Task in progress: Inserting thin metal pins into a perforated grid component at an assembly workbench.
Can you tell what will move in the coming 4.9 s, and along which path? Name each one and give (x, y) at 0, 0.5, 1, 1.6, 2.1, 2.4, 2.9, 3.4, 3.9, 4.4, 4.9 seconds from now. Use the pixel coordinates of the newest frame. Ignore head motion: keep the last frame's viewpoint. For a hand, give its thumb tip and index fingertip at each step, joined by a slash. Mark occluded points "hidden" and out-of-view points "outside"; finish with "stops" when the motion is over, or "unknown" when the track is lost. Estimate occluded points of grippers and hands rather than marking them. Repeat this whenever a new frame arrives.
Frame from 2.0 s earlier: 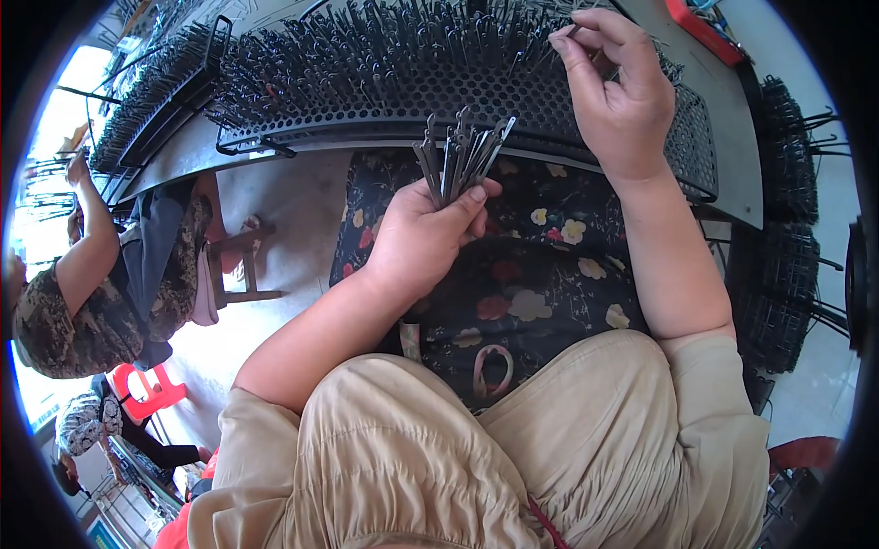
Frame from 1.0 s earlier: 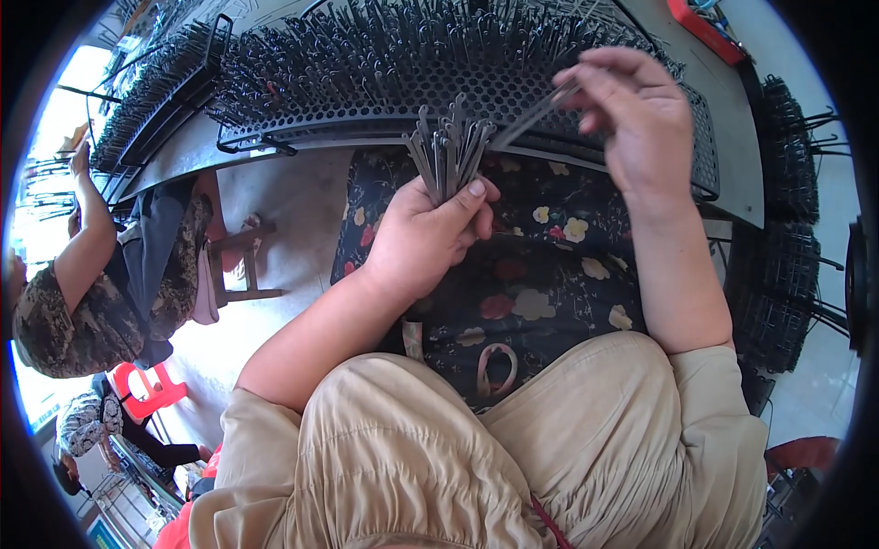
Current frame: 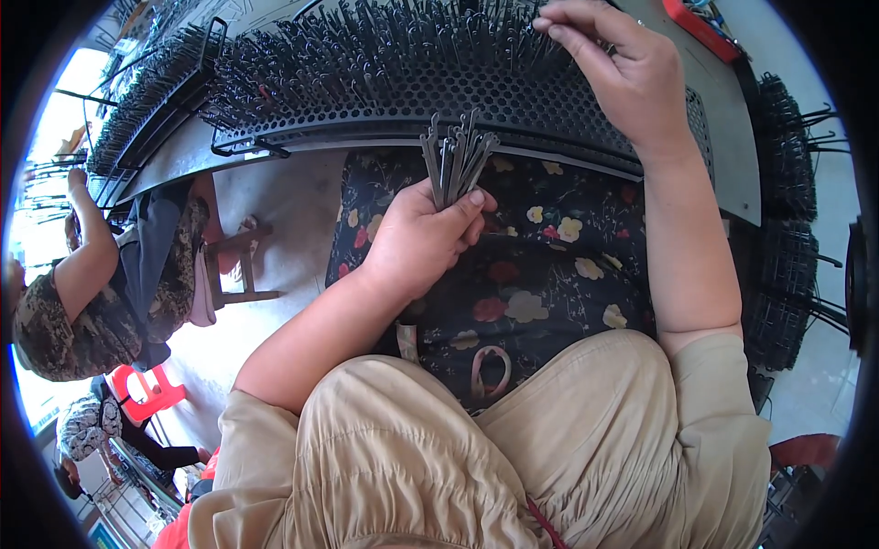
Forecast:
bundle of thin metal pins: (453, 167) (454, 166) (458, 168) (464, 171) (500, 199) (511, 178) (495, 174) (495, 176) (500, 174) (490, 172) (492, 168)
thin metal pin: hidden hidden hidden hidden (527, 180) (569, 128) (595, 34) hidden hidden hidden hidden
right hand: (559, 23)/(557, 13) (554, 34)/(546, 20) (534, 36)/(521, 18) (552, 67)/(529, 38) (563, 183)/(542, 148) (610, 86)/(606, 71) (605, 55)/(609, 30) (563, 95)/(564, 67) (583, 58)/(578, 25) (565, 66)/(544, 20) (559, 98)/(554, 71)

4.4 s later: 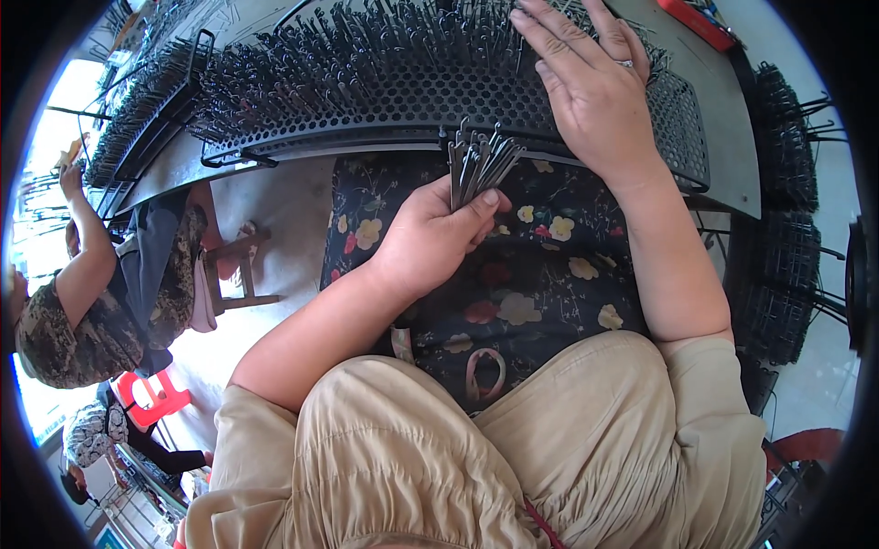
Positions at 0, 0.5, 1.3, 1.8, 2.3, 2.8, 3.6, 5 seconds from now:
bundle of thin metal pins: (475, 173) (476, 170) (485, 174) (458, 164) (450, 166) (460, 166) (452, 167) (482, 180)
thin metal pin: hidden hidden hidden (510, 163) (559, 126) (600, 75) hidden hidden
thin metal pin: hidden hidden hidden hidden hidden hidden (506, 159) (603, 77)
left hand: (494, 194)/(505, 205) (495, 196)/(505, 211) (499, 204)/(510, 207) (485, 186)/(503, 197) (479, 183)/(497, 196) (486, 191)/(500, 204) (486, 187)/(506, 193) (503, 210)/(516, 217)
right hand: (548, 61)/(524, 14) (541, 94)/(536, 67) (627, 35)/(641, 31) (554, 84)/(554, 71) (600, 87)/(591, 70) (623, 72)/(630, 56) (535, 135)/(530, 106) (634, 63)/(620, 44)

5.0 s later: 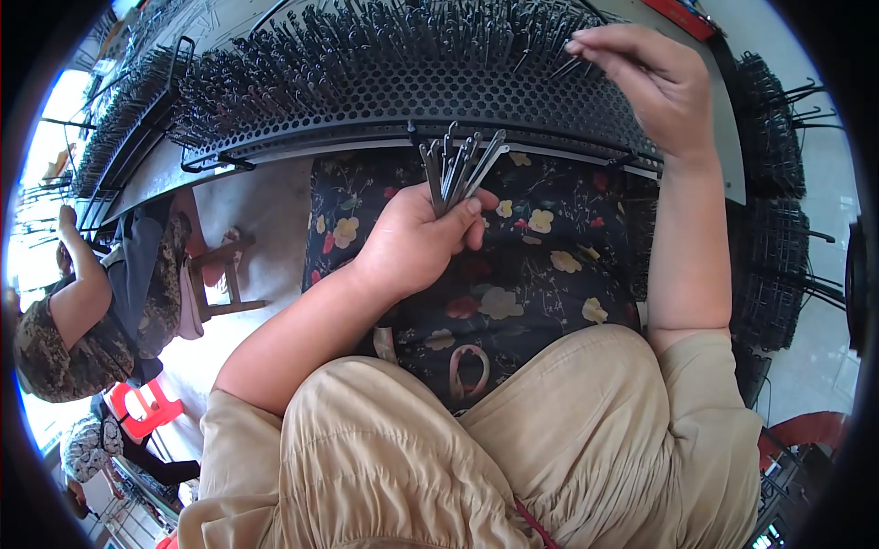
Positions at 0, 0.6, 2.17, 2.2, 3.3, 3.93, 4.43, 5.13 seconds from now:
bundle of thin metal pins: (453, 174) (450, 173) (449, 173) (447, 174) (445, 172) (449, 171) (446, 170) (436, 159)
small bunch of metal pins: hidden hidden (510, 158) (513, 157) (640, 73) (645, 75) (645, 81) (577, 114)
left hand: (475, 203)/(490, 209) (471, 202)/(487, 211) (485, 198)/(502, 208) (485, 199)/(503, 209) (477, 203)/(491, 215) (480, 201)/(491, 214) (478, 202)/(487, 214) (493, 185)/(507, 189)
right hand: (601, 48)/(586, 30) (584, 47)/(575, 31) (528, 134)/(522, 108) (532, 131)/(526, 106) (693, 72)/(689, 56) (697, 68)/(692, 51) (702, 72)/(697, 55) (652, 89)/(646, 69)

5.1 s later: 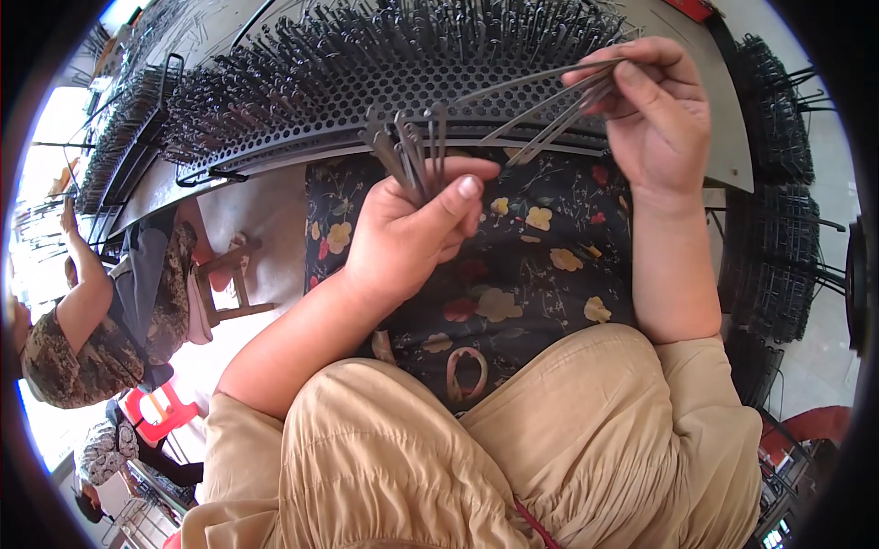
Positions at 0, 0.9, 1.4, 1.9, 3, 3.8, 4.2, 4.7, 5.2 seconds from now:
bundle of thin metal pins: (412, 162) (416, 167) (414, 168) (410, 170) (412, 166) (432, 172) (432, 170) (434, 170) (452, 185)
small bunch of metal pins: (556, 104) (603, 64) (571, 48) (596, 47) hidden hidden hidden hidden hidden
thin metal pin: hidden (504, 148) (501, 148) (497, 144) (497, 139) (497, 134) (500, 137) (501, 138) (534, 155)
thin metal pin: hidden hidden hidden hidden hidden (506, 142) (640, 40) hidden hidden
left hand: (473, 185)/(488, 188) (460, 191)/(465, 200) (462, 195)/(465, 201) (457, 193)/(460, 198) (459, 189)/(465, 194) (477, 200)/(485, 207) (473, 195)/(479, 210) (474, 197)/(481, 211) (490, 213)/(502, 231)
right hand: (637, 71)/(628, 49) (662, 73)/(658, 61) (602, 35)/(586, 28) (641, 38)/(630, 24) (608, 53)/(611, 45) (517, 128)/(511, 122) (636, 45)/(649, 28) (616, 31)/(610, 16) (554, 130)/(532, 89)

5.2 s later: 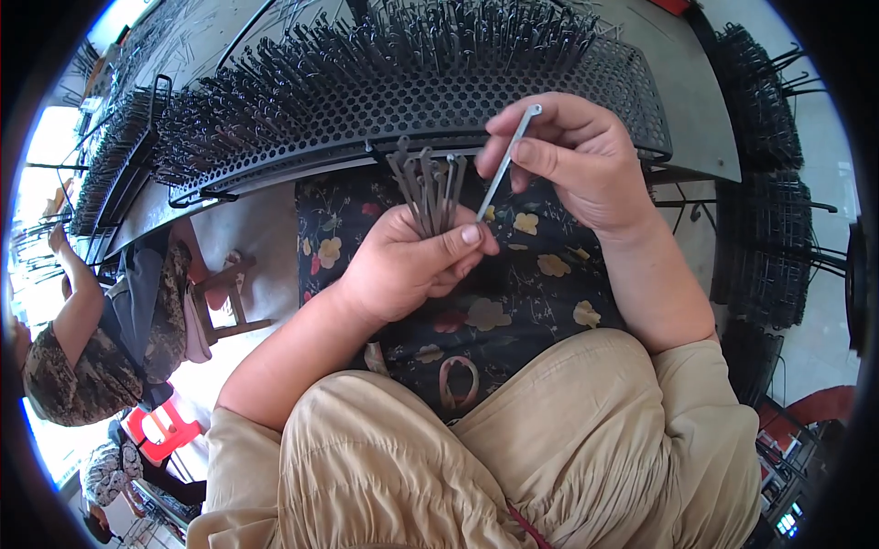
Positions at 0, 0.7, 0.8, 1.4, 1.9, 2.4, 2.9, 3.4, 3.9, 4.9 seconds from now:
bundle of thin metal pins: (430, 195) (424, 182) (422, 180) (357, 182) (323, 185) (313, 180) (321, 179) (325, 179) (333, 176) (349, 169)
thin metal pin: (507, 161) (591, 34) hidden hidden hidden hidden hidden hidden hidden hidden
thin metal pin: hidden (465, 171) (468, 168) (403, 156) (313, 46) hidden hidden hidden hidden hidden
thin metal pin: hidden hidden hidden hidden (357, 162) (349, 152) (351, 113) (323, 42) (304, 45) hidden
thin metal pin: hidden hidden hidden hidden hidden (330, 145) (348, 148) (348, 150) (345, 122) (340, 44)
left hand: (468, 221)/(482, 238) (452, 208)/(472, 206) (451, 203)/(472, 204) (391, 189)/(414, 182) (353, 194)/(368, 195) (344, 185)/(361, 184) (352, 191)/(372, 187) (355, 192)/(376, 191) unknown
right hand: (525, 134)/(502, 95) (599, 51)/(597, 38) (588, 52)/(584, 41) (411, 121)/(404, 99) (330, 38)/(314, 26) (335, 86)/(313, 79) (362, 74)/(354, 44) (337, 42)/(316, 22) (316, 41)/(287, 20) (345, 41)/(339, 22)

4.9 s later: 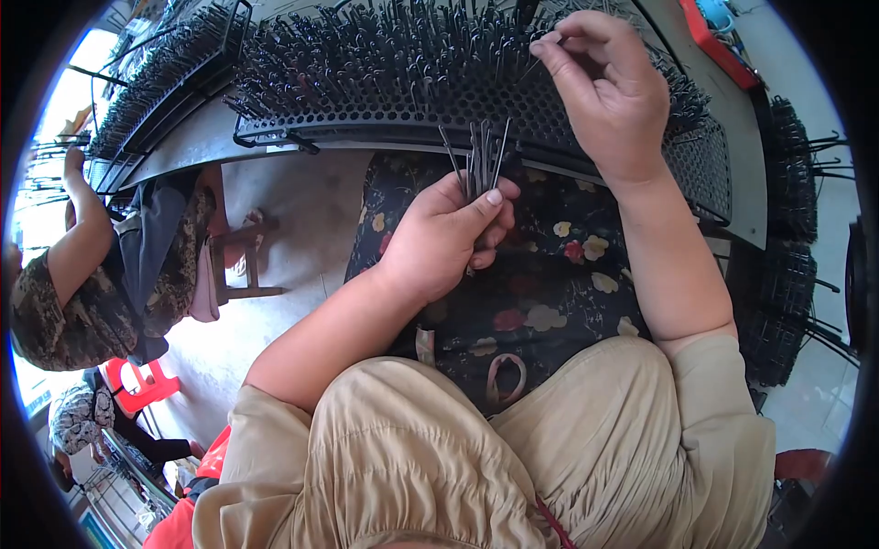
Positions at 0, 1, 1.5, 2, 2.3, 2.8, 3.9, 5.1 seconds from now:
bundle of thin metal pins: (479, 161) (487, 160) (472, 154) (487, 158) (489, 158) (504, 171) (509, 173) (524, 182)
thin metal pin: hidden (517, 161) (509, 151) (587, 47) hidden hidden hidden hidden
left hand: (495, 191)/(508, 192) (499, 188)/(516, 191) (491, 181)/(511, 186) (495, 185)/(507, 189) (496, 185)/(511, 191) (510, 198)/(524, 202) (515, 200)/(527, 206) (526, 214)/(539, 215)
right hand: (545, 43)/(559, 27) (593, 44)/(618, 28) (546, 99)/(540, 83) (588, 53)/(602, 40) (554, 81)/(555, 69) (608, 61)/(622, 43) (599, 59)/(621, 59) (611, 57)/(621, 58)

